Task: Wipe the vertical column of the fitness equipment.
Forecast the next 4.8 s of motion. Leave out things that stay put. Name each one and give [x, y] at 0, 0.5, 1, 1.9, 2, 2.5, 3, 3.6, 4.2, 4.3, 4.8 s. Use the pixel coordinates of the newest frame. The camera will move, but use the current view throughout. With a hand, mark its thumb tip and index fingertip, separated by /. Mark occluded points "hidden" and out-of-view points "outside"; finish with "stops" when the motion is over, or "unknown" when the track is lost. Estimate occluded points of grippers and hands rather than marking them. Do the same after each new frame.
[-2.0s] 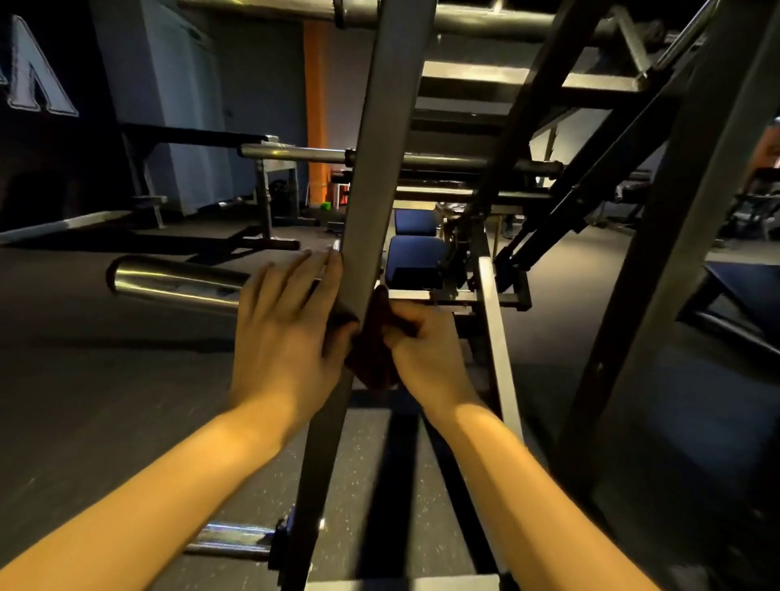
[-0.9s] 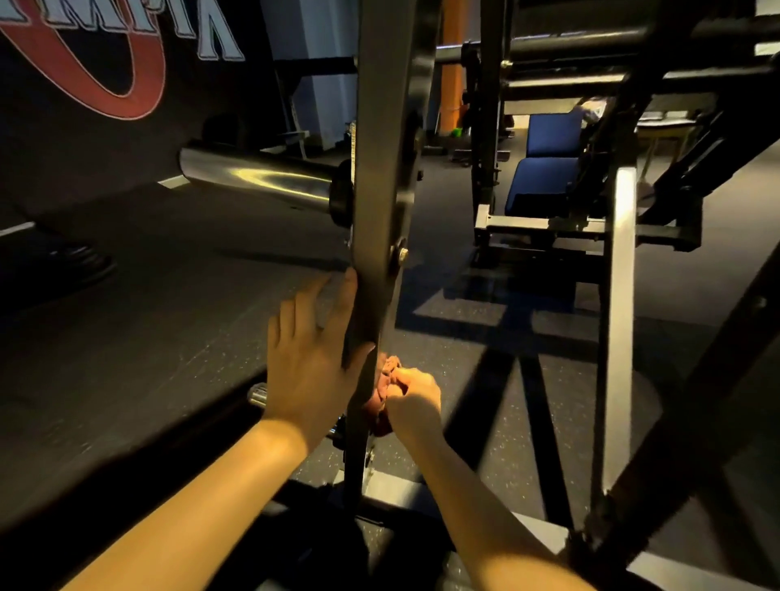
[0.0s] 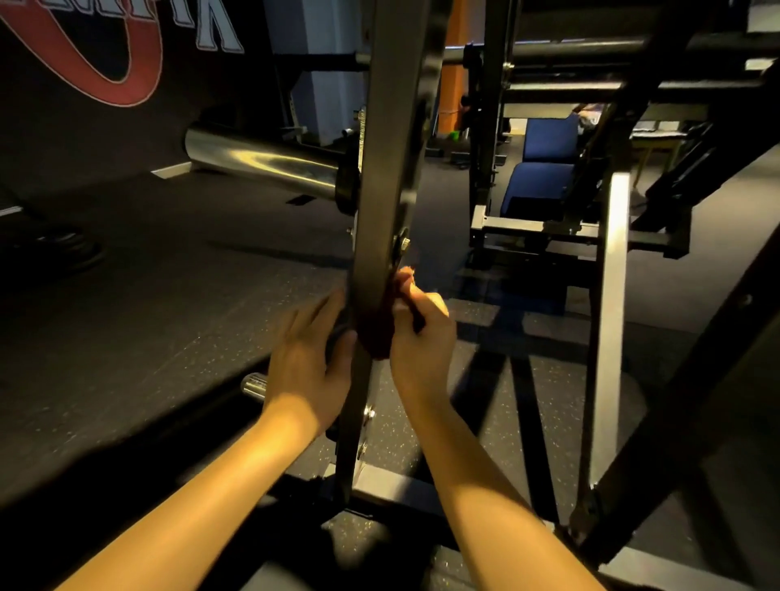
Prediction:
dark red cleaning cloth: [385, 314] [447, 407] [583, 391] [687, 344] [672, 363] [709, 322] [749, 298] outside outside outside [688, 366]
left hand: [347, 337]/[339, 290] [418, 400]/[422, 377] [570, 381]/[571, 371] [698, 353]/[700, 376] [689, 369]/[689, 395] [725, 321]/[737, 343] [744, 312]/[757, 318] outside outside outside [680, 382]/[708, 385]
right hand: [404, 301]/[396, 295] [449, 388]/[457, 371] [603, 388]/[611, 369] outside outside outside outside outside outside outside [778, 378]/outside

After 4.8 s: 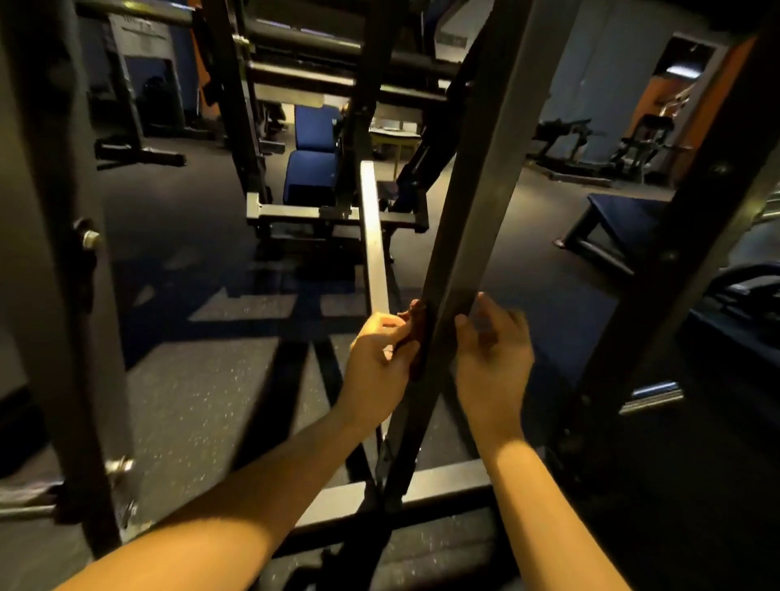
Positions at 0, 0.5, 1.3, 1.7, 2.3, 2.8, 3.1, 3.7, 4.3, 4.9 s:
dark red cleaning cloth: [416, 322] [395, 405] [334, 513] [300, 515] [188, 521] outside hidden hidden hidden hidden
left hand: [414, 336]/[427, 334] [390, 410]/[398, 412] [331, 507]/[340, 496] [287, 506]/[292, 489] [170, 538]/[168, 509] outside unknown
right hand: [463, 317]/[468, 305] [435, 398]/[430, 399] [400, 456]/[405, 452] [325, 504]/[325, 498] [231, 512]/[219, 477] outside unknown

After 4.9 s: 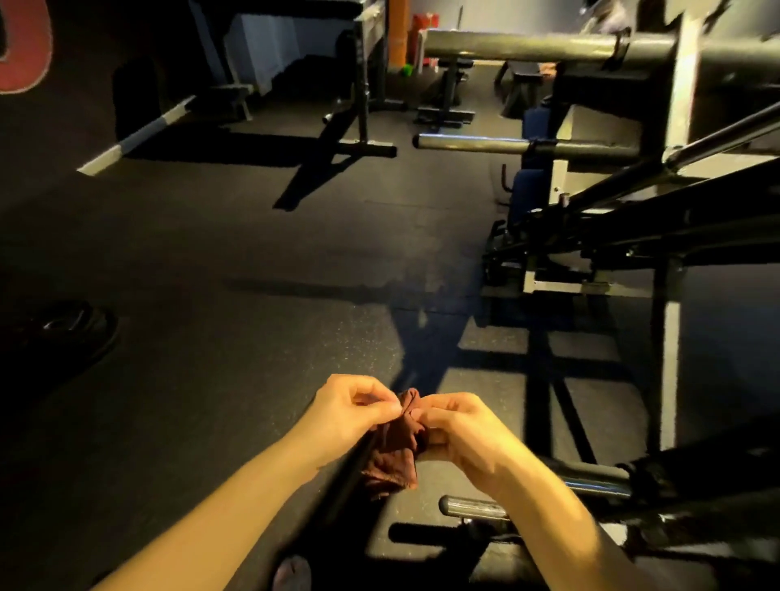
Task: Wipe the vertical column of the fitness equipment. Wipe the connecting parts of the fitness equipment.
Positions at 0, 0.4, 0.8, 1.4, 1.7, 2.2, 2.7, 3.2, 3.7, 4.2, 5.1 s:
dark red cleaning cloth: [395, 446] [437, 359] [452, 376] [564, 406] [601, 436] [650, 384] [710, 347] [754, 368] outside outside outside
left hand: [401, 408]/[401, 407] [412, 368]/[419, 365] [474, 331]/[470, 337] [617, 376]/[613, 373] [608, 380]/[579, 402] [642, 354]/[662, 349] [729, 334]/[746, 324] outside outside outside outside
right hand: [412, 415]/[397, 425] [455, 362]/[435, 358] [489, 393]/[479, 396] [572, 387]/[574, 388] [655, 438]/[647, 429] [699, 402]/[703, 406] [749, 362]/[778, 383] outside/[774, 396] outside outside outside

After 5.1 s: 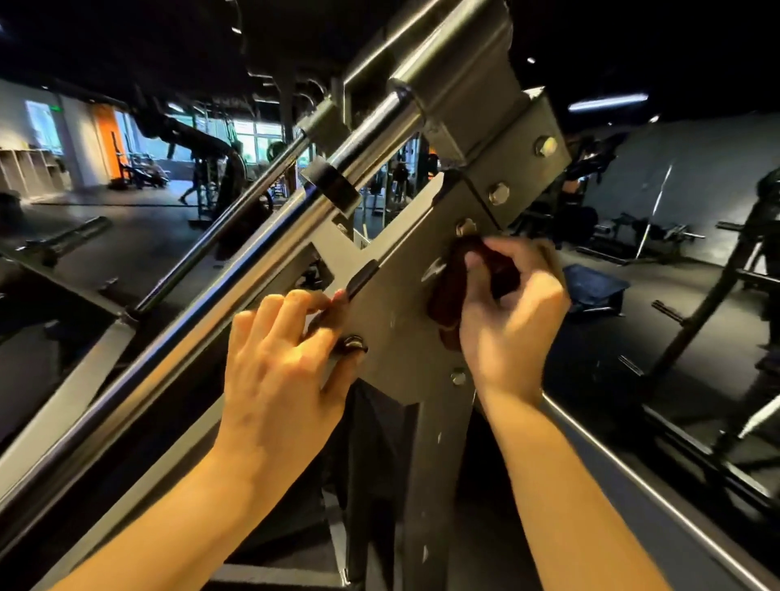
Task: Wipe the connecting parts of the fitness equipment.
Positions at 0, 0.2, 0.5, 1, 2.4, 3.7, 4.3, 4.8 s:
dark red cleaning cloth: [461, 286] [397, 346] [391, 340] [415, 336] [468, 349] [434, 456] [431, 529] [419, 541]
left hand: [344, 357]/[329, 332] [343, 356]/[329, 327] [344, 354]/[331, 325] [346, 355]/[335, 324] [341, 353]/[329, 308] [409, 429]/[403, 379] [413, 465]/[408, 426] [417, 462]/[409, 456]
right hand: [473, 259]/[483, 244] [400, 331]/[402, 318] [401, 315]/[400, 303] [412, 323]/[410, 311] [472, 336]/[480, 324] [451, 431]/[459, 422] [440, 508]/[446, 504] [436, 522]/[444, 522]

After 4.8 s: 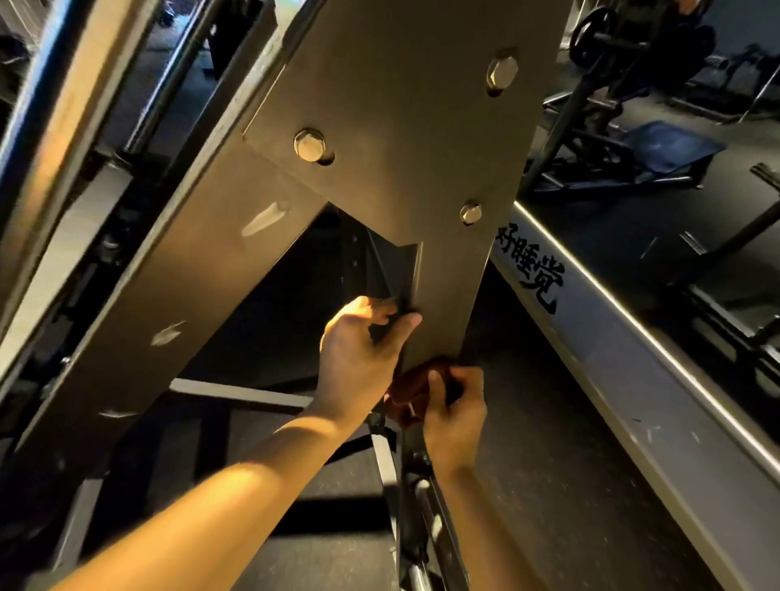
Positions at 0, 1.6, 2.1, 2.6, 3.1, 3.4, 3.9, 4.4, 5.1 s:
dark red cleaning cloth: [417, 390] [413, 423] [413, 442] [411, 464] [390, 480] [374, 547] [407, 511] [407, 524] [409, 524]
left hand: [415, 316]/[408, 310] [398, 384]/[387, 368] [378, 414]/[385, 418] [403, 392]/[398, 373] [395, 427]/[390, 401] [398, 468]/[393, 434] [402, 497]/[405, 471] [403, 501]/[404, 471] [403, 511]/[403, 487]
right hand: [437, 375]/[444, 375] [428, 398]/[434, 393] [430, 418]/[434, 417] [426, 441]/[430, 438] [398, 466]/[395, 459] [385, 532]/[387, 523] [422, 506]/[427, 502] [425, 521]/[428, 519] [425, 513]/[425, 511]

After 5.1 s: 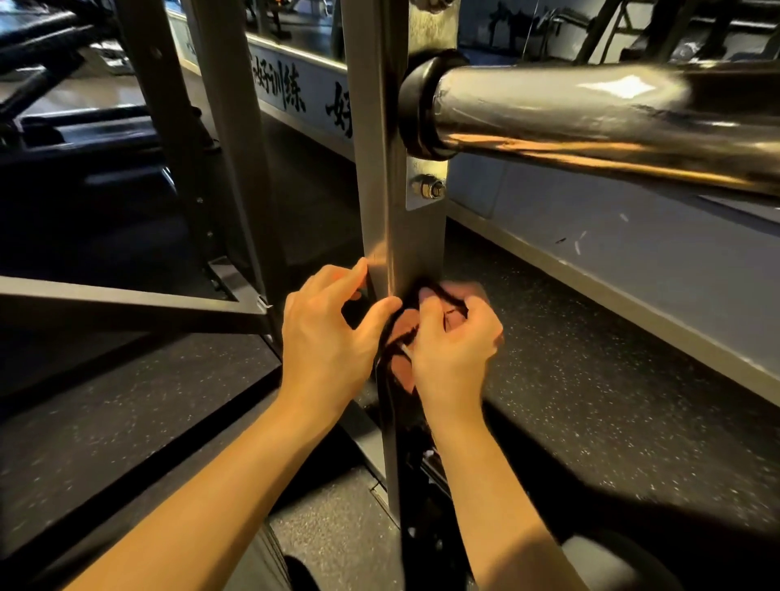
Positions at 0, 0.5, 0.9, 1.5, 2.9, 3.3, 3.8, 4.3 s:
dark red cleaning cloth: [412, 339] [421, 271] [401, 425] [397, 430] [404, 330] [425, 324] [402, 237] hidden
left hand: [397, 298]/[378, 269] [391, 297]/[379, 267] [390, 305]/[374, 273] [394, 322]/[375, 297] [387, 312]/[387, 298] [376, 244]/[375, 208] [395, 189]/[406, 196] unknown
right hand: [436, 300]/[436, 293] [444, 230]/[451, 223] [424, 390]/[421, 382] [426, 396]/[418, 395] [414, 322]/[425, 308] [434, 302]/[443, 300] [417, 254]/[410, 204] unknown

